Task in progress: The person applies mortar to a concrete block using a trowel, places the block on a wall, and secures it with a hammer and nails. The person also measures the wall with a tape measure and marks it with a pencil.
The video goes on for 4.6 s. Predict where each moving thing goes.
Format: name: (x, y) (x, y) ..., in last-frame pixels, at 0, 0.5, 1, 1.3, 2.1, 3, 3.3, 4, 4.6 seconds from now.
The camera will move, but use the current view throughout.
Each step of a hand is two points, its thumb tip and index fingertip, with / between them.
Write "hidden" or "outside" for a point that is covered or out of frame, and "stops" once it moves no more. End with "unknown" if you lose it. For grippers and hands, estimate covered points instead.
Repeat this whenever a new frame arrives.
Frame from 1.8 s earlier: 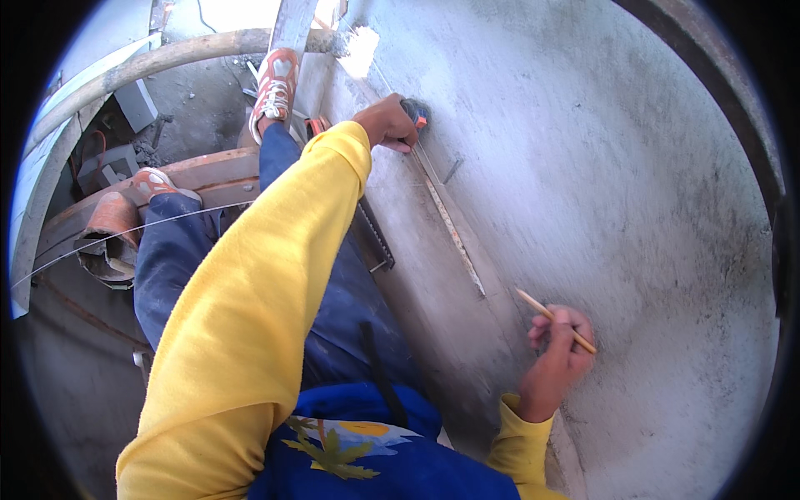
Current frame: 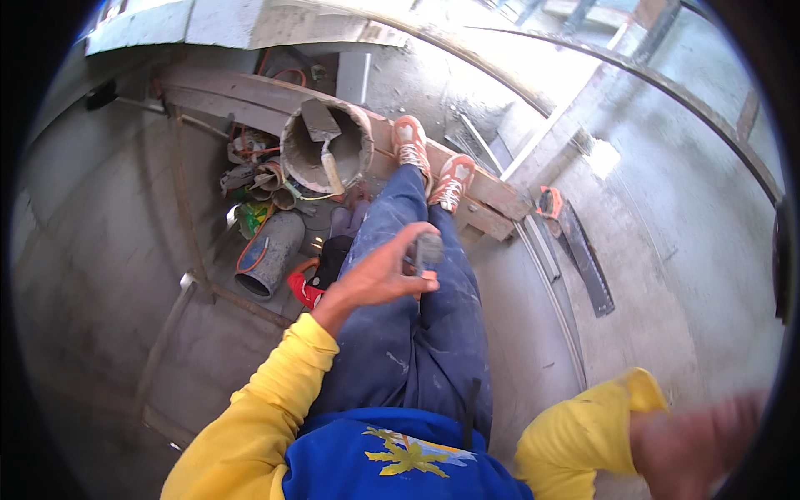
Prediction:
tape measure: (425, 251) (473, 241) (490, 210) (489, 204) stops
left hand: (436, 286)/(437, 236) (451, 288)/(444, 236) (411, 284)/(387, 253) (405, 276)/(388, 251) (418, 278)/(399, 245) (248, 227)/(232, 195) (230, 214)/(219, 186) (270, 238)/(252, 211) (270, 237)/(252, 211)

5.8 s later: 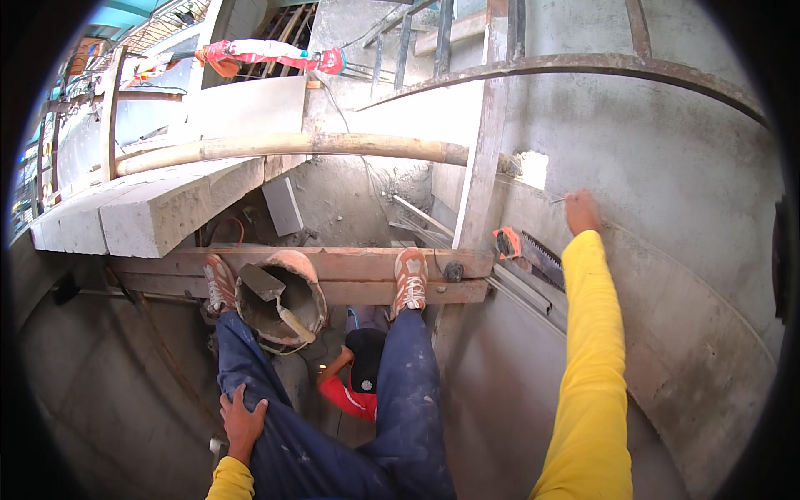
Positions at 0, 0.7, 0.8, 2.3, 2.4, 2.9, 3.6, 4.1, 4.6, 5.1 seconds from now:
orange-handled claw hammer: hidden hidden hidden (127, 280) (127, 280) (127, 280) (127, 280) (127, 280) (126, 274) (88, 298)
metal nail: (559, 200) hidden hidden hidden hidden (60, 371) (127, 342) hidden hidden hidden
left hand: (264, 406)/(240, 386) (267, 415)/(245, 398) (267, 410)/(246, 394) (196, 389)/(191, 365) (195, 389)/(191, 365) (189, 395)/(194, 376) (128, 336)/(135, 334) (126, 282)/(126, 284) (130, 278)/(130, 278) (90, 299)/(92, 299)
right hand: (566, 194)/(572, 199) (476, 188)/(483, 193) (481, 185)/(488, 188) (276, 365)/(288, 360) (249, 370)/(261, 367) (63, 366)/(65, 367) (113, 369)/(114, 340) (108, 346)/(112, 334) (100, 347)/(104, 338) (80, 330)/(84, 321)

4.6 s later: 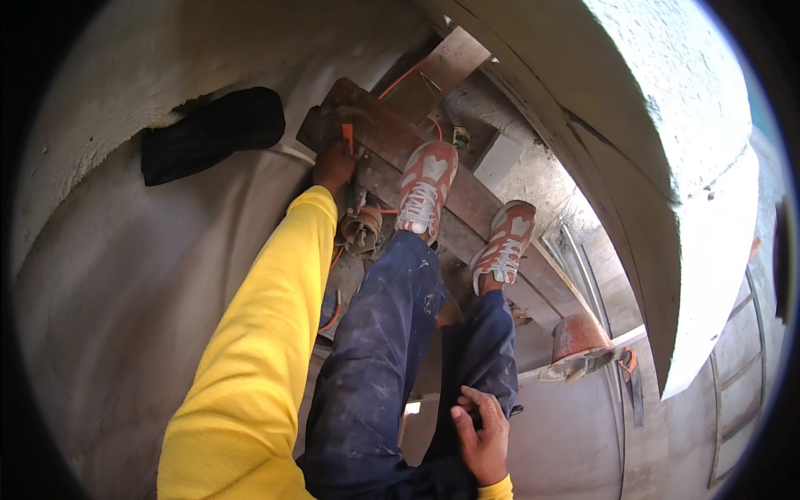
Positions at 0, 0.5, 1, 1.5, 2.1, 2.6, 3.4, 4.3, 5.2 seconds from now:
orange-handled claw hammer: (349, 140) (372, 238) (537, 390) (561, 413) (543, 407) (566, 417) (623, 435) hidden hidden
left hand: (357, 155)/(346, 149) (379, 245)/(381, 243) unknown
right hand: (456, 408)/(467, 389) (414, 389)/(426, 358) (480, 446)/(491, 429) (483, 461)/(490, 453) (462, 455)/(477, 443) (491, 461)/(504, 450) (560, 466)/(564, 450) unknown

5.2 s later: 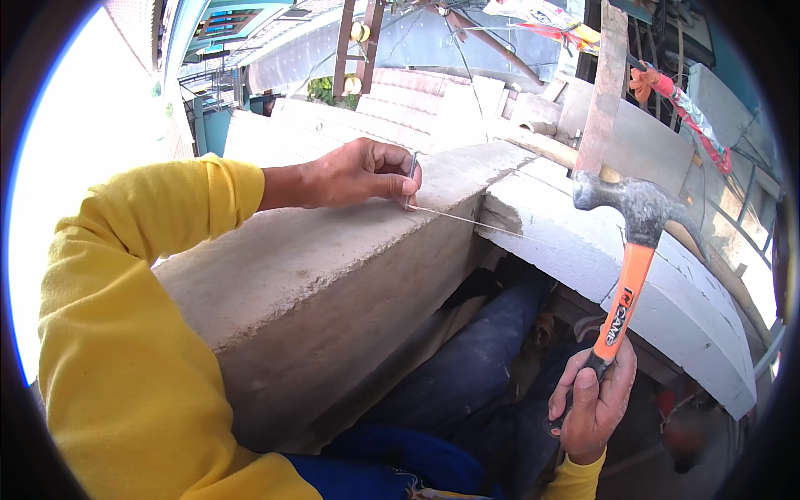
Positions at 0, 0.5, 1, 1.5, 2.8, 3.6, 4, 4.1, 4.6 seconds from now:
orange-handled claw hammer: (621, 306) (567, 254) (502, 188) (482, 178) (481, 177) (491, 176) (566, 214) (560, 224) (582, 248)
metal nail: (412, 170) (404, 177) (406, 177) (404, 178) (406, 175) (406, 175) (403, 179) (400, 186) (404, 173)
thin white string line: (469, 221) (469, 221) (469, 221) (469, 221) (469, 221) (469, 221) (469, 221) (469, 249) (482, 271)
left hand: (419, 187)/(414, 196) (408, 194)/(403, 204) (408, 198)/(402, 205) (410, 196)/(404, 203) (406, 199)/(403, 206) (405, 202)/(403, 206) (405, 206)/(404, 206) (401, 206)/(404, 206) (383, 191)/(405, 193)
right hand: (593, 368)/(604, 325) (563, 325)/(572, 277) (521, 260)/(531, 216) (545, 205)/(548, 138) (548, 181)/(547, 115) (525, 202)/(531, 145) (551, 264)/(573, 235) (543, 281)/(564, 256) (537, 310)/(565, 284)

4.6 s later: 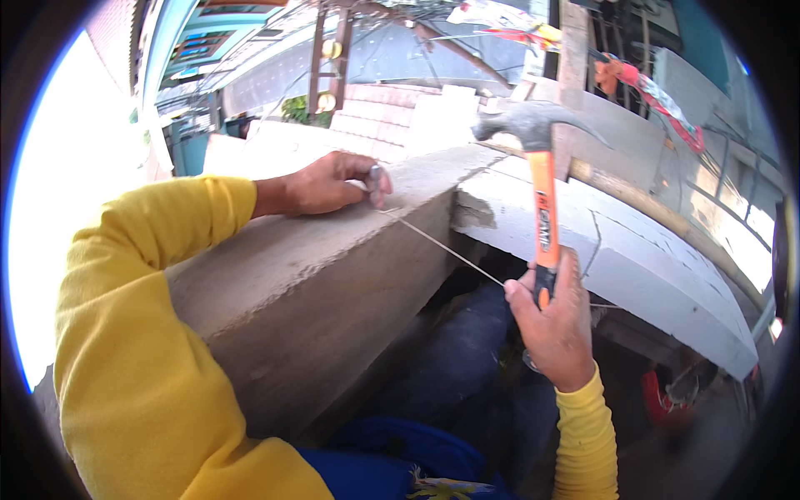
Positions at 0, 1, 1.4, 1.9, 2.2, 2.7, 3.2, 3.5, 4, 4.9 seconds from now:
orange-handled claw hammer: (544, 222) (617, 386) (594, 424) (579, 436) (632, 452) (669, 478) (722, 446) hidden hidden hidden
thin white string line: (452, 252) hidden hidden hidden hidden hidden hidden hidden (752, 373) hidden
left hand: (358, 200)/(378, 199) (580, 129)/(584, 127) (638, 404)/(646, 403) (638, 379)/(636, 367) (619, 393)/(610, 383) (672, 425)/(651, 421) (699, 434)/(699, 414) (706, 462)/(709, 450) (759, 340)/(764, 325) unknown
right hand: (511, 285)/(534, 258) (605, 403)/(613, 393) (585, 433)/(579, 433) (571, 440)/(564, 442) (626, 456)/(620, 457) (664, 479)/(659, 481) (719, 448)/(715, 451) unknown

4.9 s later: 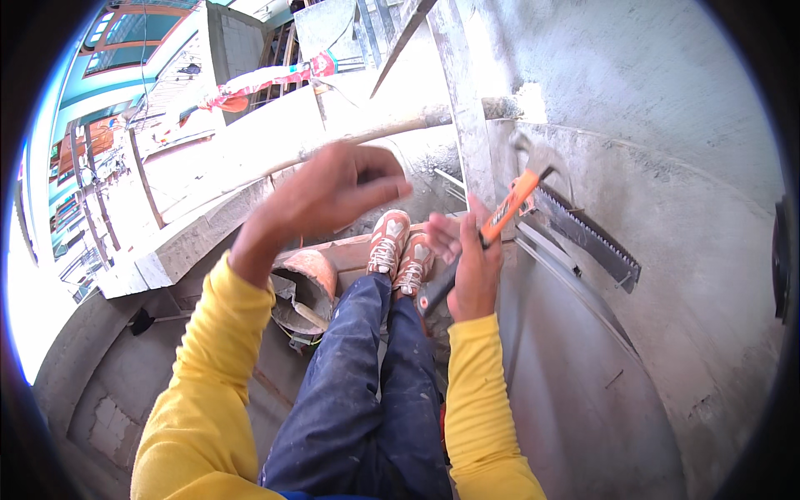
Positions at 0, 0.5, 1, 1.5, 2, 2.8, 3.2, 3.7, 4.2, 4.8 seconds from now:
orange-handled claw hammer: (502, 215) (538, 264) (536, 312) (553, 344) (642, 405) hidden hidden hidden hidden hidden
metal nail: hidden (441, 238) (497, 199) (577, 144) (662, 83) hidden hidden (744, 168) (743, 170) (755, 195)
thin white string line: (404, 268) (365, 308) (198, 322) (270, 224) stops
left hand: (400, 191)/(391, 188) (431, 229)/(427, 262) (479, 174)/(484, 179) (533, 106)/(527, 109) (694, 122)/(684, 124) (740, 194)/(727, 169) (742, 194)/(732, 177) (744, 199)/(737, 187) (746, 199)/(739, 188) unknown
right hand: (469, 217)/(465, 203) (478, 262)/(489, 262) (476, 313)/(486, 319) (502, 342)/(508, 331) (587, 411)/(592, 392) (745, 355)/(740, 335) unknown

